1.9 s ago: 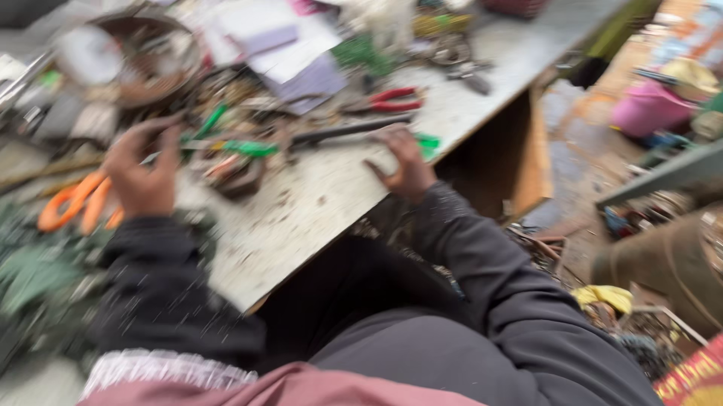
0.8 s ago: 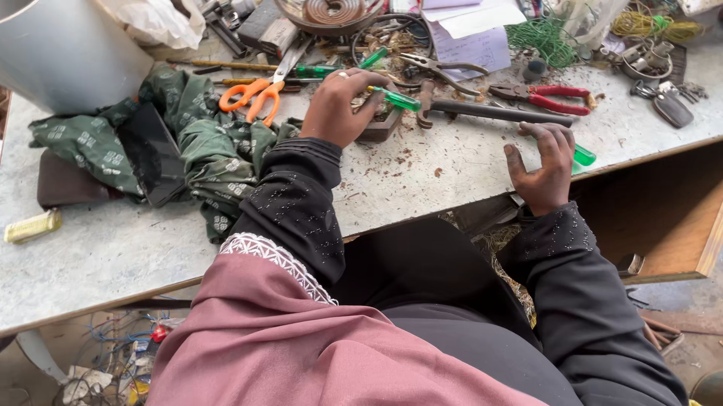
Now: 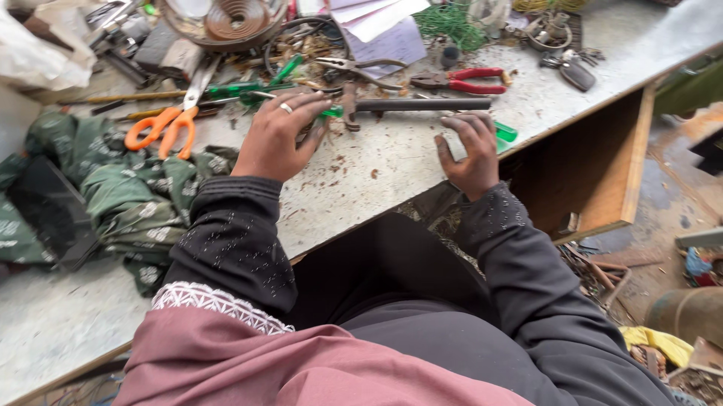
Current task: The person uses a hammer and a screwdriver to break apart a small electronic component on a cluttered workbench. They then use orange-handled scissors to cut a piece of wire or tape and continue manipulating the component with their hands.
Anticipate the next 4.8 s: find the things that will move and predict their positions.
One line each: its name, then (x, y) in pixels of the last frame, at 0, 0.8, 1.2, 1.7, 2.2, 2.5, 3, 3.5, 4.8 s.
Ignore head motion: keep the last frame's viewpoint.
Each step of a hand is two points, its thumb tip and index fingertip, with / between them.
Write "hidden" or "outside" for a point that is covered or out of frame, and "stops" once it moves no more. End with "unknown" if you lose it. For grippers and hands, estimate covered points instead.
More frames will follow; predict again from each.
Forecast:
bare metal long-nose pliers: (359, 69) (359, 69) (359, 69) (359, 69) (359, 69) (359, 69) (359, 69) (373, 66) (310, 144)
small copper-wound component: (298, 121) (298, 121) (298, 121) (298, 121) (298, 121) (301, 122) (301, 122) (316, 125) hidden
left hand: (319, 128)/(327, 104) (305, 125)/(297, 106) (292, 111)/(285, 92) (303, 135)/(289, 115) (289, 128)/(294, 110) (288, 130)/(292, 113) (293, 134)/(278, 101) (303, 141)/(285, 104) (311, 149)/(316, 125)
right hand: (439, 137)/(444, 122) (442, 131)/(445, 117) (459, 112)/(462, 101) (439, 121)/(444, 100) (462, 115)/(468, 97) (501, 119)/(508, 110) (403, 89)/(406, 71) (404, 75)/(400, 56) (342, 148)/(325, 137)

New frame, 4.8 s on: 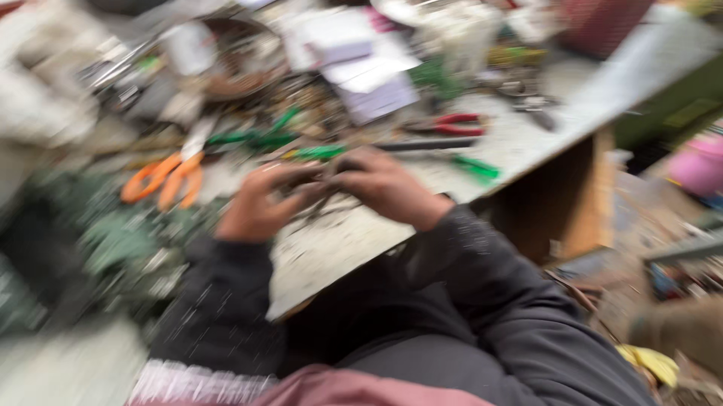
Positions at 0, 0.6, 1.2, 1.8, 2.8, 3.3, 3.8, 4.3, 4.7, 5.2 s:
bare metal long-nose pliers: (322, 192) (301, 159) (297, 124) (317, 122) (297, 114) (279, 117) (285, 120) (287, 118) stops
small green tester screwdriver: (316, 152) (316, 152) hidden hidden hidden (299, 131) (304, 133) (322, 157) (328, 156) (328, 156)
small copper-wound component: hidden (320, 173) (320, 173) (320, 173) hidden hidden hidden (306, 179) stops
left hand: (316, 194)/(319, 171) (290, 158)/(288, 140) (305, 165)/(296, 143) (312, 167)/(308, 151) (322, 145)/(274, 83) (289, 102)/(282, 104) (290, 108)/(287, 84) (298, 110)/(288, 80) (300, 109)/(294, 85) (307, 115)/(299, 85)
right hand: (345, 191)/(329, 183) (357, 151)/(372, 106) (310, 134)/(301, 105) (316, 135)/(310, 109) (301, 149)/(291, 118) (300, 157)/(290, 149) (322, 170)/(305, 153) (322, 169)/(306, 154) stops

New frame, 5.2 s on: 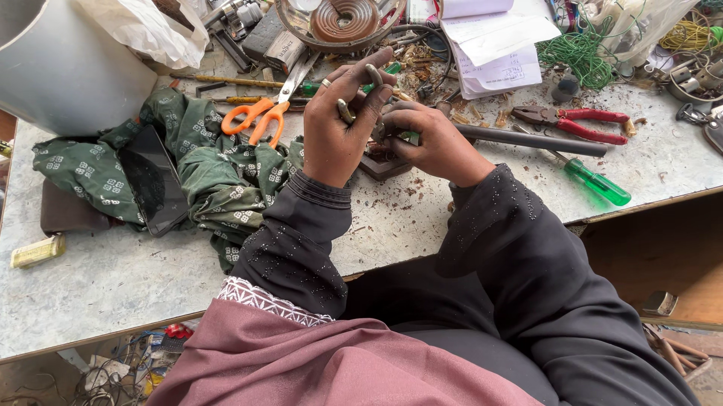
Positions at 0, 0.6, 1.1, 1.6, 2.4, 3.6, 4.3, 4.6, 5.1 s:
left hand: (386, 89)/(383, 53) (374, 81)/(369, 59) (369, 78)/(359, 60) (380, 86)/(376, 60) (396, 106)/(397, 74) (390, 103)/(383, 75) (387, 105)/(378, 71) (387, 105)/(379, 73) (389, 108)/(381, 76)

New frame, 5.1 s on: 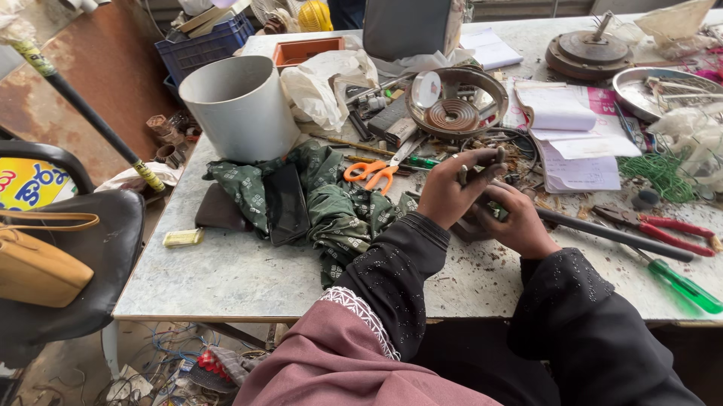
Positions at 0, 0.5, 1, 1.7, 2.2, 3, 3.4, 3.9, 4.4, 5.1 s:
right hand: (475, 210)/(476, 190) (475, 212)/(475, 189) (477, 208)/(476, 191) (477, 208)/(477, 191) (495, 191)/(507, 161) (495, 191)/(506, 164) (497, 190)/(508, 165) (496, 191)/(502, 167) stops

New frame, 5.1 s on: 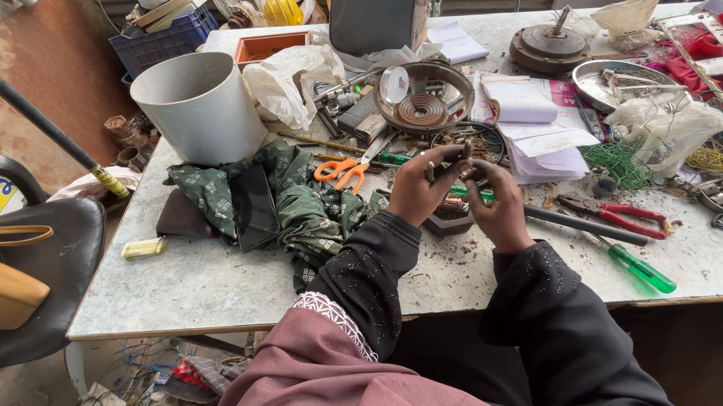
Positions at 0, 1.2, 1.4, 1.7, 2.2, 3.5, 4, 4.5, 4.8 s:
bare metal long-nose pliers: (446, 166) (447, 162) (447, 163) (446, 162) (440, 158) (432, 151) (431, 154) (450, 161) (435, 158)
left hand: (465, 168)/(463, 147) (467, 167)/(463, 146) (467, 166)/(464, 147) (466, 164)/(465, 144) (462, 162)/(462, 144) (454, 148)/(447, 132) (450, 147)/(443, 133) (457, 162)/(454, 127) (454, 157)/(447, 150)
right hand: (469, 184)/(473, 162) (659, 205)/(628, 182) (685, 302)/(638, 294) outside outside (452, 212)/(452, 191) (447, 212)/(443, 191) stops

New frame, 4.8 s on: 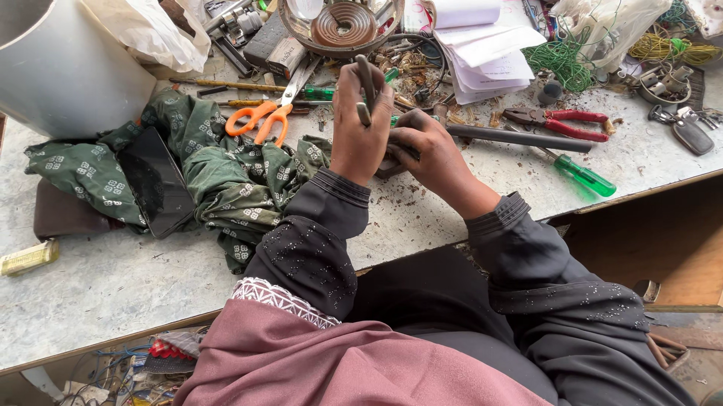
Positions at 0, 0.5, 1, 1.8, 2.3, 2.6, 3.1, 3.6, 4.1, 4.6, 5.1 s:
bare metal long-nose pliers: (365, 92) (364, 92) (373, 88) (374, 94) (387, 92) (384, 88) (360, 91) (374, 91) (377, 90) (354, 93) (353, 104)
claw hammer with black handle: (505, 136) (505, 136) (514, 135) (501, 65) outside (528, 5) (523, 78) (522, 112) (539, 126) (514, 144) (463, 115)
right hand: (391, 153)/(385, 134) (437, 132)/(437, 113) (487, 139)/(487, 118) (479, 88)/(484, 39) (530, 60)/(542, 30) (501, 71)/(504, 73) (515, 108)/(531, 57) (502, 149)/(523, 99) (500, 154)/(499, 115) (499, 141)/(494, 109) (438, 118)/(429, 94)

